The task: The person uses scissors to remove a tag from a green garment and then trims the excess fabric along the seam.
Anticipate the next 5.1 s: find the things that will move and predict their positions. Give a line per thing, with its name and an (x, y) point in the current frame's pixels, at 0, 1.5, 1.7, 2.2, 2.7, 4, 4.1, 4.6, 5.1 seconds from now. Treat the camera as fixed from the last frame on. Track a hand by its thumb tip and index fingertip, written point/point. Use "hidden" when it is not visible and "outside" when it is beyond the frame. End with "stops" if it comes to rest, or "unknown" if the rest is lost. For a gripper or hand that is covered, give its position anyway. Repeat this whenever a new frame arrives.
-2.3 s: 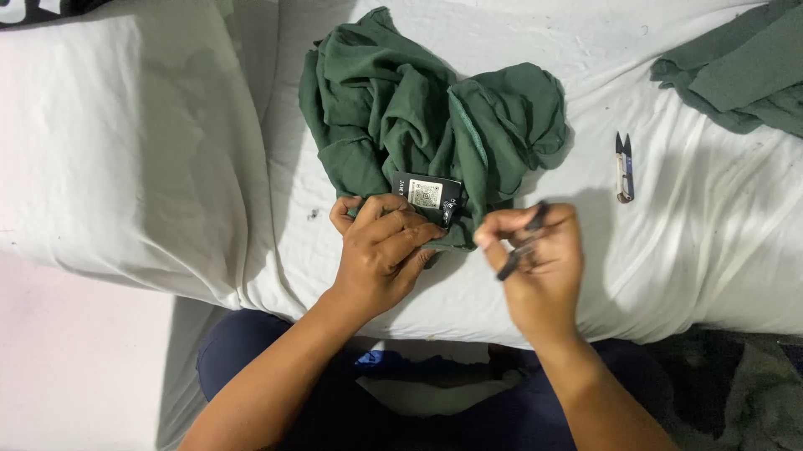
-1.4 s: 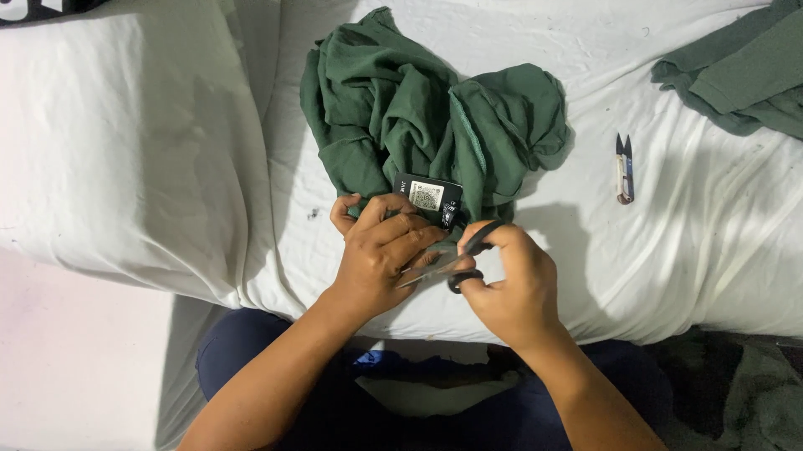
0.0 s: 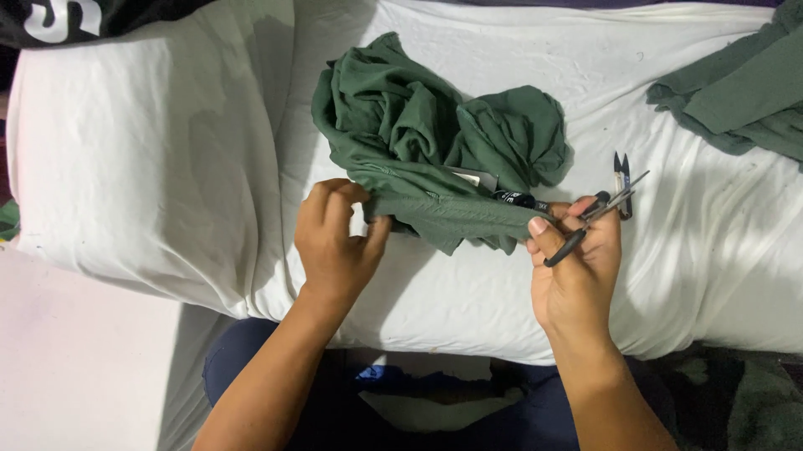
black-handled scissors: (592, 218) (542, 214) (538, 208) (502, 251) (549, 234) (539, 234) (529, 241) (520, 239) (517, 237)
left hand: (370, 208)/(367, 199) (442, 260)/(428, 228) (434, 238)/(428, 239) (419, 222)/(420, 228) (452, 256)/(444, 251) (447, 245)/(445, 224) (457, 251)/(456, 236) (454, 246)/(448, 254) (461, 253)/(451, 246)
right hand: (536, 218)/(574, 213) (499, 203)/(538, 196) (502, 202)/(542, 192) (464, 255)/(483, 250) (505, 235)/(529, 236) (487, 243)/(524, 227) (482, 249)/(517, 234) (471, 243)/(507, 235) (471, 240)/(507, 233)

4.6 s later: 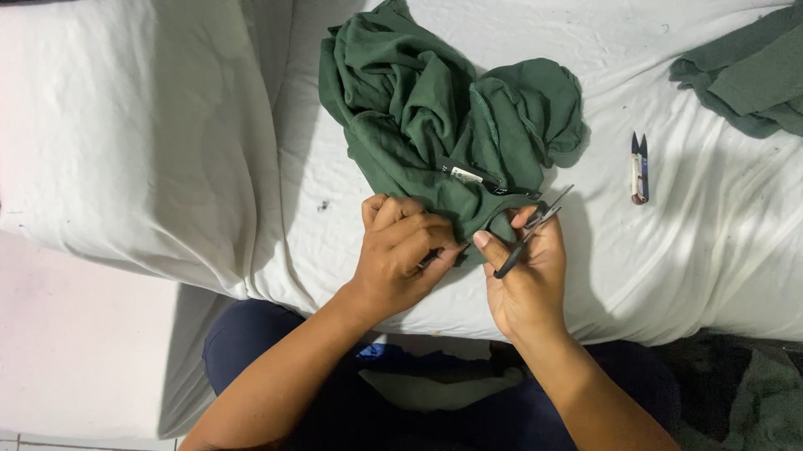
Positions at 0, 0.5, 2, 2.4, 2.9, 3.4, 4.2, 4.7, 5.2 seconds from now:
green garment: (442, 130) (442, 129) (444, 131) (441, 133) (447, 135) (467, 152) (446, 146) (450, 144) (453, 144)
black-handled scissors: (531, 231) (528, 229) (520, 232) (501, 236) (600, 205) (724, 217) (582, 223) (575, 225) (587, 222)
left hand: (461, 238)/(454, 246) (469, 246)/(458, 239) (464, 240)/(453, 222) (445, 222)/(433, 209) (403, 186)/(382, 180) (407, 211)/(393, 184) (403, 201)/(384, 191) (407, 195)/(394, 149) (386, 205)/(398, 180)
right hand: (478, 233)/(517, 225) (479, 231)/(518, 223) (474, 231)/(511, 229) (454, 239)/(491, 229) (546, 200)/(568, 195) (644, 204)/(675, 202) (521, 223)/(560, 207) (527, 223)/(568, 211) (536, 219)/(571, 212)

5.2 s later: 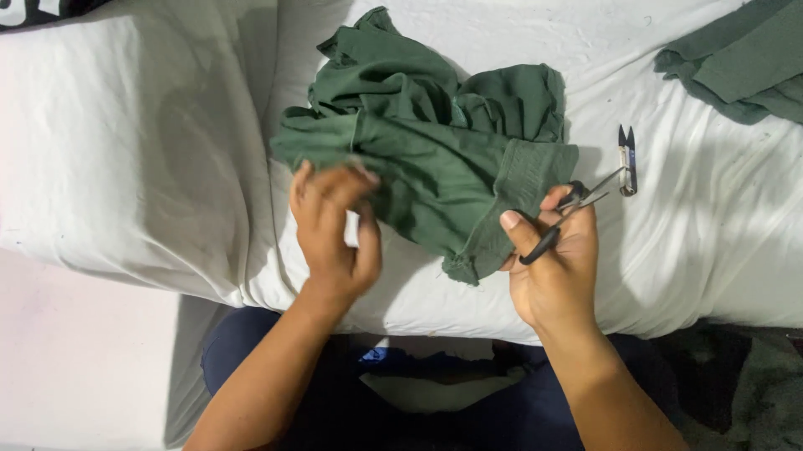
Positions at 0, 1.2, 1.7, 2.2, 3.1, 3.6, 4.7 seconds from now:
green garment: (433, 144) (431, 148) (419, 148) stops
black-handled scissors: (567, 214) (523, 226) (459, 276) (444, 263) (444, 254) (508, 240) (519, 227)
left hand: (368, 206)/(376, 182) (419, 219)/(422, 221) (403, 209)/(407, 213) (402, 209)/(406, 213) (403, 207)/(406, 213) (403, 222)/(403, 225) (425, 229)/(413, 212)
right hand: (517, 214)/(551, 206) (488, 226)/(500, 212) (442, 294)/(441, 308) (433, 280)/(440, 314) (437, 266)/(446, 309) (477, 253)/(476, 249) (478, 246)/(503, 223)

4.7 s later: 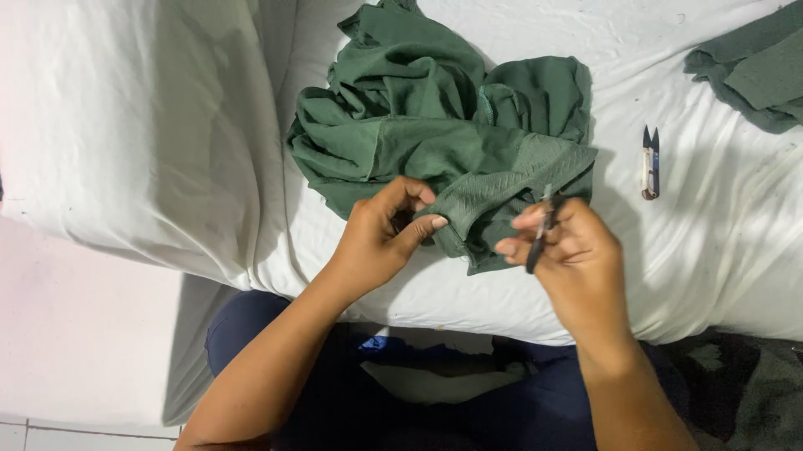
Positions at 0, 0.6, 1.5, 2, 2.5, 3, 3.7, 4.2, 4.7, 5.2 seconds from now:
black-handled scissors: (543, 228) (520, 234) (512, 233) (479, 260) (456, 258) (458, 251) (493, 242) (545, 209) (556, 206) (539, 217)
left hand: (443, 225)/(432, 206) (451, 215)/(457, 212) (481, 233)/(479, 230) (438, 200)/(438, 206) (428, 196)/(427, 204) (431, 203)/(431, 207) (430, 200)/(430, 206) (453, 241)/(447, 217) (459, 219)/(456, 222) (452, 216)/(449, 216)
right hand: (499, 246)/(526, 223) (489, 231)/(514, 228) (478, 234)/(506, 229) (469, 284)/(465, 309) (454, 280)/(457, 314) (458, 268)/(457, 305) (480, 259)/(482, 298) (519, 222)/(509, 236) (537, 212)/(519, 236) (525, 236)/(507, 258)

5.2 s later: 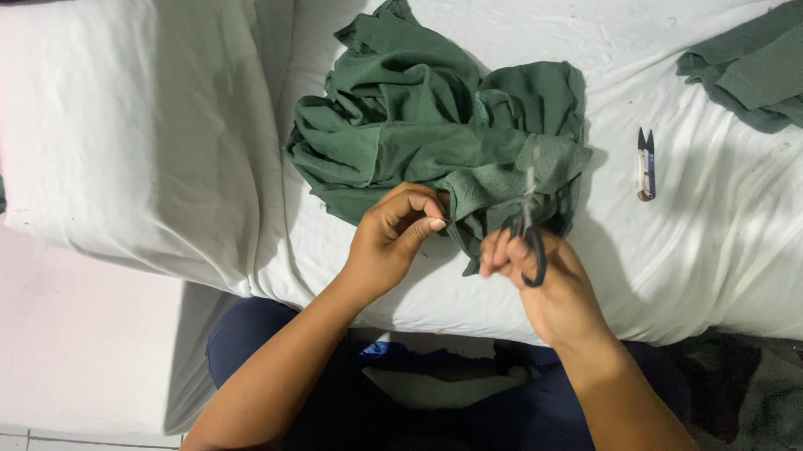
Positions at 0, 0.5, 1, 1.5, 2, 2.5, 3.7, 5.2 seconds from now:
green garment: (439, 140) (430, 143) (430, 141) (430, 138) (436, 133) (452, 115) stops
black-handled scissors: (529, 219) (441, 285) (444, 265) (447, 247) (499, 192) (557, 145) (522, 160) (518, 163)
left hand: (444, 219)/(440, 220) (424, 208)/(423, 214) (424, 207)/(422, 212) (424, 206)/(424, 212) (427, 180)/(431, 192) (497, 169)/(485, 118) (484, 188)/(484, 153) (479, 172)/(472, 160)
right hand: (515, 238)/(499, 261) (434, 307)/(431, 340) (442, 281)/(438, 316) (442, 271)/(447, 301) (472, 204)/(500, 199) (507, 157)/(531, 152) (489, 176)/(507, 166) (485, 175)/(507, 165)

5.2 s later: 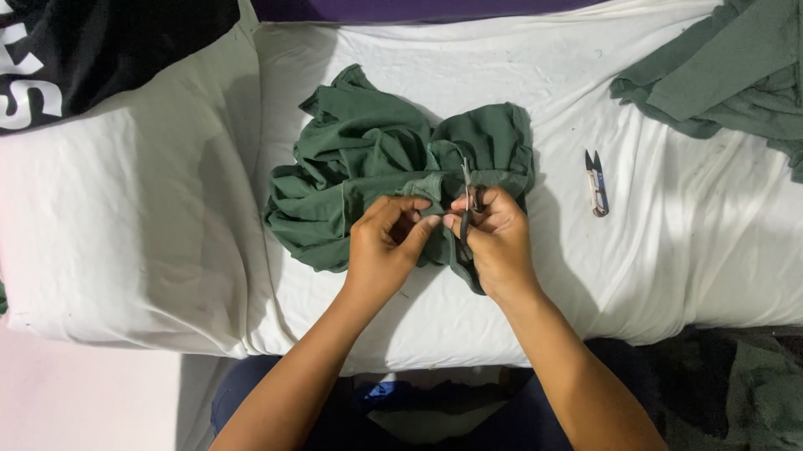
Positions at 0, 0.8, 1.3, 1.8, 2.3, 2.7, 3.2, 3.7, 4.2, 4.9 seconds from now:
black-handled scissors: (469, 203) (472, 200) (474, 203) (487, 192) (466, 199) (467, 184) (459, 179) (462, 183) (458, 190) (469, 231)
left hand: (432, 218)/(425, 207) (418, 212)/(424, 219) (442, 225)/(421, 184) (426, 218)/(417, 188) (412, 205)/(404, 183) (410, 202)/(395, 172) (411, 203)/(398, 182) (386, 184)/(394, 182) (411, 195)/(401, 179) (400, 193)/(404, 200)
right hand: (442, 217)/(460, 206) (446, 218)/(464, 208) (448, 221)/(465, 210) (454, 209)/(472, 203) (439, 215)/(460, 201) (440, 203)/(459, 187) (431, 199)/(455, 182) (436, 201)/(461, 186) (434, 206)/(458, 190) (460, 238)/(459, 275)

